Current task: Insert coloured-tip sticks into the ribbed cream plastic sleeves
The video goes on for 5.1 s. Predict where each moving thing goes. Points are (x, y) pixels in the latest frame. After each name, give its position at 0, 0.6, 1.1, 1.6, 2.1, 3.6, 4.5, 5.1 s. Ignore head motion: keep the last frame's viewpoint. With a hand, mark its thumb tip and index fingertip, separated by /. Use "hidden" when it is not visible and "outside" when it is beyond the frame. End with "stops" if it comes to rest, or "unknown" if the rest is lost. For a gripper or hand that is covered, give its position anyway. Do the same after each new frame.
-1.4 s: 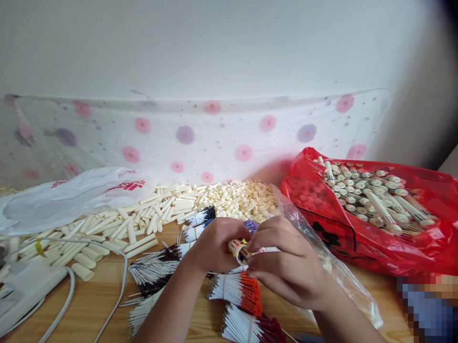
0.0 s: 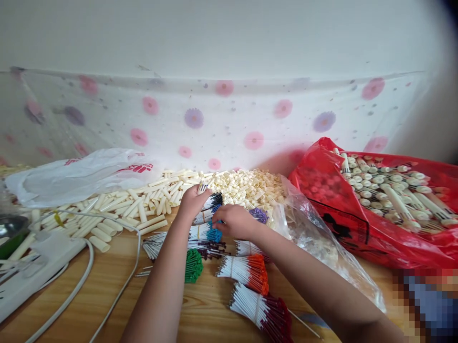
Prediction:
ribbed cream plastic sleeve: (203, 189) (214, 206) (215, 211) hidden hidden (251, 201) (255, 229) (264, 234)
turquoise-tipped stick: hidden hidden hidden hidden (246, 214) (275, 197) (356, 264) (321, 260)
left hand: (210, 191)/(208, 194) (214, 210)/(212, 208) (213, 216)/(211, 213) unknown
right hand: (215, 226)/(216, 224) (212, 233)/(212, 224) (219, 233)/(219, 225) (215, 240)/(213, 234) (248, 210)/(245, 214) (272, 204)/(283, 186) unknown

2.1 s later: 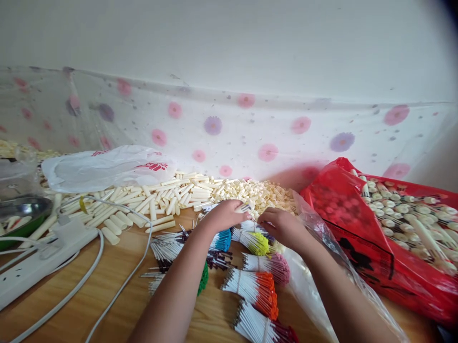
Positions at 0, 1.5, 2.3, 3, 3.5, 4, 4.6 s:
ribbed cream plastic sleeve: hidden (272, 213) (275, 243) (288, 249) (294, 252) (284, 247) (274, 242)
turquoise-tipped stick: (259, 225) (302, 212) (416, 295) (373, 285) (367, 287) (309, 253) hidden
right hand: (262, 222)/(258, 225) (297, 219)/(311, 201) unknown

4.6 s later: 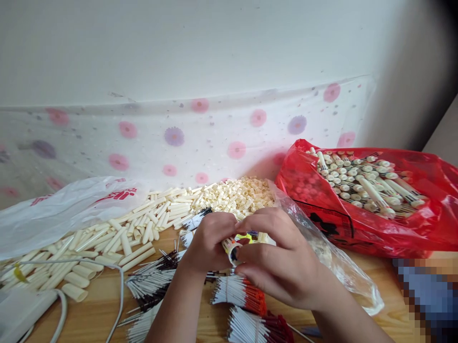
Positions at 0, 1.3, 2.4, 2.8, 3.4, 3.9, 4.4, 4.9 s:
ribbed cream plastic sleeve: (232, 250) (233, 251) (148, 262) (123, 280) (155, 264) (174, 268) (184, 257) (206, 215)
left hand: (250, 241)/(243, 244) (245, 242)/(241, 244) (157, 260)/(152, 266) (135, 278)/(131, 282) (159, 268)/(160, 270) (178, 275)/(180, 273) (189, 265)/(189, 263) (223, 221)/(218, 223)

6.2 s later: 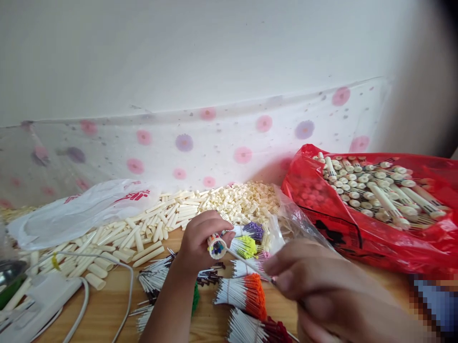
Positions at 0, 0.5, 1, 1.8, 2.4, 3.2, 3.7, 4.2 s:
ribbed cream plastic sleeve: (216, 247) (223, 249) (216, 255) (212, 265) (219, 267) (221, 262) (229, 257) (232, 256)
dark brown-tipped stick: (259, 272) (242, 265) (220, 259) hidden hidden hidden hidden hidden
left hand: (232, 234)/(236, 230) (236, 240)/(241, 237) (234, 252)/(238, 241) (228, 264)/(222, 254) (235, 271)/(224, 257) (228, 252)/(224, 253) (243, 274)/(228, 267) (240, 270)/(234, 266)
right hand: (312, 310)/(291, 322) (266, 284)/(249, 290) (235, 268)/(220, 267) (220, 278)/(216, 276) (226, 272)/(219, 277) (227, 267)/(228, 271) (244, 260)/(235, 254) (246, 248)/(242, 253)

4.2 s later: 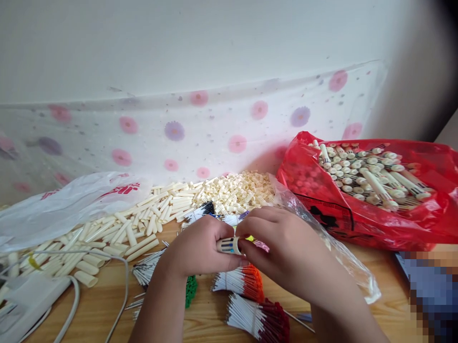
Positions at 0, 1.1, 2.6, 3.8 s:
ribbed cream plastic sleeve: (229, 246) (221, 250) (221, 221) (218, 225)
left hand: (237, 259)/(230, 256) (239, 248)/(232, 247) (225, 218)/(222, 215) (226, 223)/(223, 224)
right hand: (244, 237)/(240, 243) (233, 259)/(231, 259) (237, 240)/(231, 223) (236, 246)/(227, 230)

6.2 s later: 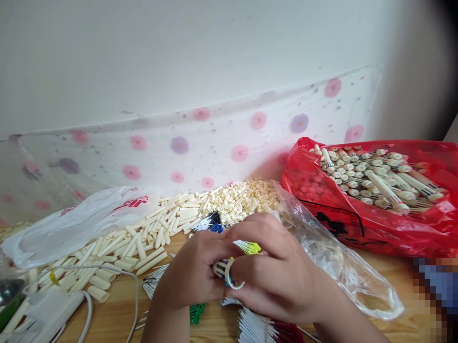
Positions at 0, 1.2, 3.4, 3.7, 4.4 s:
ribbed cream plastic sleeve: hidden (227, 268) (228, 262) (226, 264) (198, 226)
right hand: (230, 295)/(234, 281) (239, 276)/(238, 279) (241, 271)/(235, 265) (241, 272)/(239, 272) (225, 262)/(222, 245)

